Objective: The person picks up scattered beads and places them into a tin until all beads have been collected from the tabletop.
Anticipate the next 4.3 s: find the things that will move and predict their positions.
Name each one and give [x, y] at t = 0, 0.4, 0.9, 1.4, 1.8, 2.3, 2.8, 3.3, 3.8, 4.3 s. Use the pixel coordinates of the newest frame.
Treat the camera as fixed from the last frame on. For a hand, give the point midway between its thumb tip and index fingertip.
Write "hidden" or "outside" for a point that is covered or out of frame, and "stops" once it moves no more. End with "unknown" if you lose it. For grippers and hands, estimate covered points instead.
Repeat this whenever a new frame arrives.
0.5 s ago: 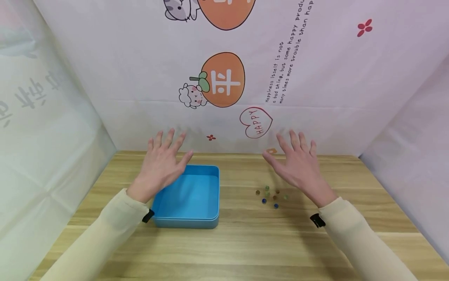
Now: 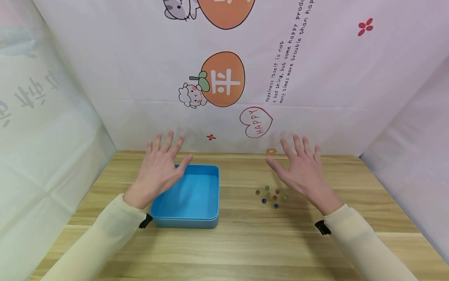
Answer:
right hand: [279, 149] [281, 153] [283, 159] unknown

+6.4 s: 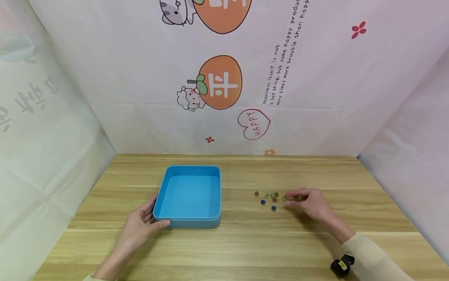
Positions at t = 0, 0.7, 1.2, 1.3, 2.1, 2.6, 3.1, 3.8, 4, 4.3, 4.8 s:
brown glass bead: [274, 200] [274, 200] [287, 204] [286, 203] [288, 205] [285, 198] [272, 187] [237, 179] [227, 178] [215, 177] [195, 183]
right hand: [290, 200] [291, 204] [290, 206] [290, 206] [292, 206] [289, 199] [276, 189] [241, 181] [232, 180] [219, 179] [200, 184]

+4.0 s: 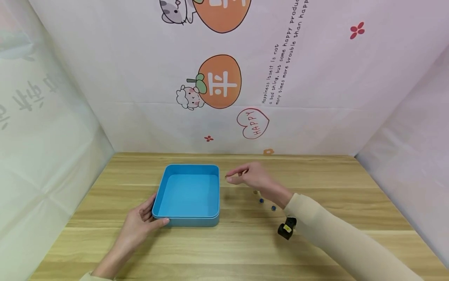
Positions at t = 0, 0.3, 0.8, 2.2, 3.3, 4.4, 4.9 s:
brown glass bead: [227, 177] [215, 176] [194, 182] [189, 197] stops
right hand: [231, 179] [218, 178] [199, 183] [205, 178] [277, 195] [281, 205] [279, 207]

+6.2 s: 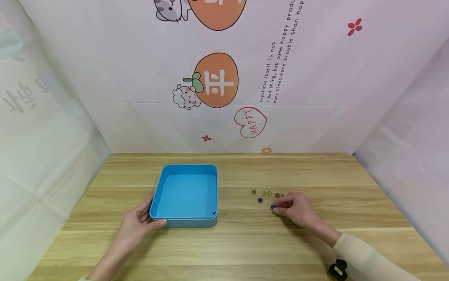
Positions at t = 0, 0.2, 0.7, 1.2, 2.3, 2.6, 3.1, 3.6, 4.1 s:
blue glass bead: [272, 208] [272, 206] [270, 194] [258, 188] [230, 175] [221, 173] [207, 170] [192, 174] [186, 178]
right hand: [277, 209] [277, 207] [275, 196] [263, 189] [235, 178] [226, 175] [211, 173] [198, 175] [193, 179]

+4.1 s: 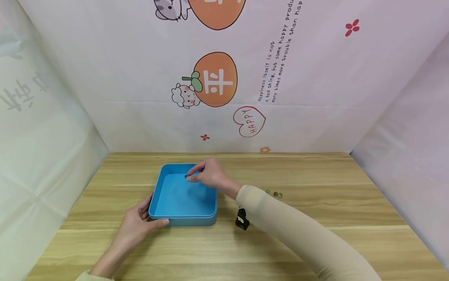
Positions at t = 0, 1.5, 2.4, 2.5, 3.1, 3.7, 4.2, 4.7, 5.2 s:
blue glass bead: [186, 176] [196, 193] [196, 193] [196, 193] [196, 193] [196, 193] [196, 193] hidden hidden
green glass bead: [280, 195] [280, 195] [280, 195] [280, 195] [280, 195] [280, 194] [280, 195] [282, 190] [269, 178]
right hand: [192, 177] [201, 174] [277, 182] [281, 185] [286, 194] [285, 196] [285, 196] [285, 190] [274, 178]

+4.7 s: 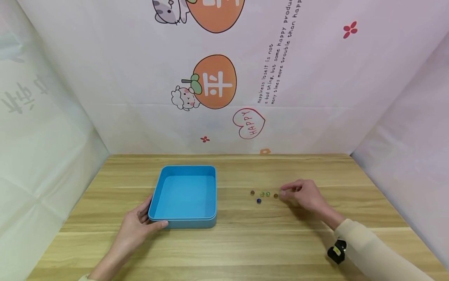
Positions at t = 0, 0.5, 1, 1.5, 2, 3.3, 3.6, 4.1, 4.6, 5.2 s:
green glass bead: [282, 191] [269, 179] [252, 171] [230, 167] [207, 169] [178, 184] [187, 199] stops
right hand: [285, 192] [273, 180] [257, 172] [235, 169] [212, 171] [184, 183] [186, 180] [216, 184] [252, 186] [277, 193]

